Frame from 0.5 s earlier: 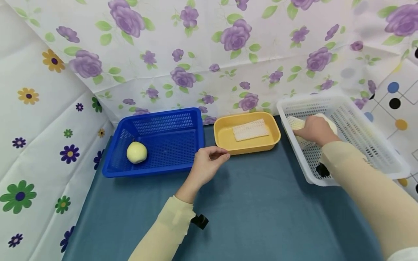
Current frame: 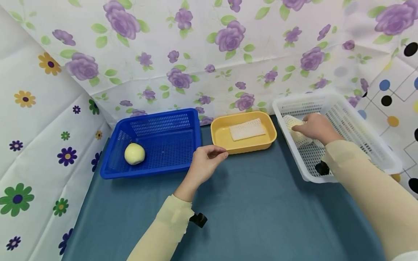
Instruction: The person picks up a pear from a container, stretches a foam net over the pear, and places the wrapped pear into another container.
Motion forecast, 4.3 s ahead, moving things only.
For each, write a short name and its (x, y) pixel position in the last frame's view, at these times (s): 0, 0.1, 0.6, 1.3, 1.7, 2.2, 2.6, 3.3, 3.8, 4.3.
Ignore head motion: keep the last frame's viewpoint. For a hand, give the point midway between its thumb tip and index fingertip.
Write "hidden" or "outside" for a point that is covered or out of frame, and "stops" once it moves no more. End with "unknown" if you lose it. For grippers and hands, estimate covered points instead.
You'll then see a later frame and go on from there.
left hand: (224, 152) (224, 151) (223, 150) (221, 152) (221, 154) (205, 152) (163, 154) (132, 170) stops
right hand: (294, 130) (293, 128) (281, 118) (248, 145) (245, 147) (237, 146) (231, 143) (190, 135) (155, 136) (123, 147)

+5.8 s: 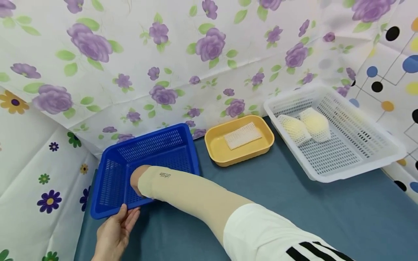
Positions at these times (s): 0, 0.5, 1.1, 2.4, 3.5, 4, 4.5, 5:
yellow-green pear: hidden (155, 161) (195, 145) (233, 151) (240, 169) (240, 178) (244, 185) (243, 188)
left hand: (126, 202) (127, 201) (127, 202) (151, 201) (216, 167) (230, 174) (235, 180) (236, 183)
right hand: (143, 193) (150, 161) (188, 138) (225, 145) (235, 163) (236, 172) (240, 181) (240, 185)

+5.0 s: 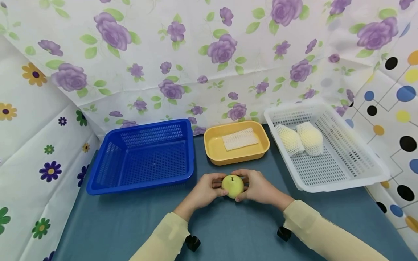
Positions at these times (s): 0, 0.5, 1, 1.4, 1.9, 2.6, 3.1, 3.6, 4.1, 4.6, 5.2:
white foam net sleeve: (240, 139) (240, 139) (240, 139) (240, 139) (240, 139) (236, 139) (235, 140) (227, 135) (227, 141) (227, 142) (230, 144)
left hand: (226, 182) (225, 184) (218, 177) (217, 172) (217, 162) (219, 161) (218, 162) (221, 156) (228, 153) (227, 153) (221, 153)
right hand: (230, 184) (230, 187) (236, 184) (237, 178) (239, 140) (245, 144) (244, 146) (232, 140) (229, 145) (231, 152) (237, 151)

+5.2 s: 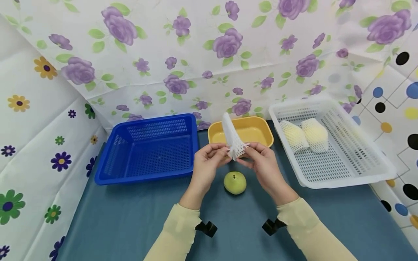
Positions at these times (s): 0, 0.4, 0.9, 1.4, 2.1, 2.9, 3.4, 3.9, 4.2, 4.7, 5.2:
white foam net sleeve: (233, 137) (237, 139) (234, 148) (234, 162) (232, 144) (242, 145) (243, 151) (242, 159) (237, 152) (233, 150) (225, 151)
left hand: (224, 147) (233, 150) (225, 147) (221, 148) (228, 143) (224, 142) (230, 154) (235, 162) (232, 160) (225, 154) (214, 149)
right hand: (240, 146) (238, 147) (237, 148) (238, 149) (236, 146) (246, 145) (245, 142) (238, 146) (238, 143) (238, 155) (238, 156)

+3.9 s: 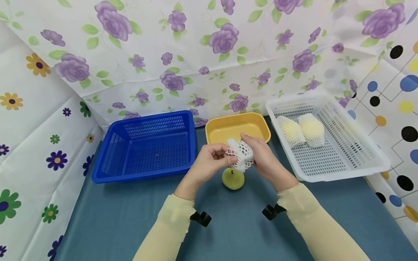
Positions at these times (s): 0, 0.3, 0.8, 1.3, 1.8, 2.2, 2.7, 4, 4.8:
yellow-green pear: (233, 178) (233, 178) (233, 178) (233, 178) (233, 178) (233, 178) (242, 189) (228, 204) (228, 204)
white foam net sleeve: (240, 154) (235, 147) (231, 145) (223, 147) (217, 144) (217, 144) (220, 145) (224, 154) (225, 153)
left hand: (232, 157) (230, 155) (222, 150) (212, 145) (205, 145) (204, 145) (204, 147) (216, 154) (215, 156)
right hand: (236, 141) (236, 139) (236, 150) (236, 151) (229, 178) (229, 176) (240, 187) (225, 161) (233, 151)

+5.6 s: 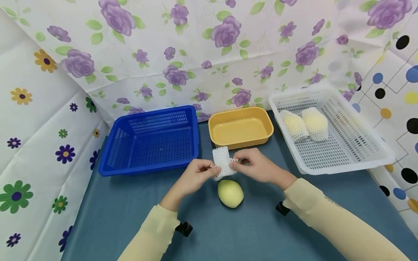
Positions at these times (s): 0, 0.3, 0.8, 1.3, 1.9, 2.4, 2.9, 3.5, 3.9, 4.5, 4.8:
yellow-green pear: (231, 194) (231, 194) (233, 191) (232, 191) (229, 192) (228, 193) (233, 185) (235, 180) stops
white foam net sleeve: (223, 162) (221, 168) (231, 166) (229, 160) (227, 165) (223, 167) (235, 159) (234, 158) stops
left hand: (214, 172) (217, 183) (224, 182) (222, 171) (216, 175) (213, 179) (223, 168) (219, 164) (223, 163) stops
right hand: (232, 166) (228, 175) (231, 188) (229, 184) (227, 186) (226, 187) (230, 180) (229, 174) (228, 172) (229, 172) (227, 165)

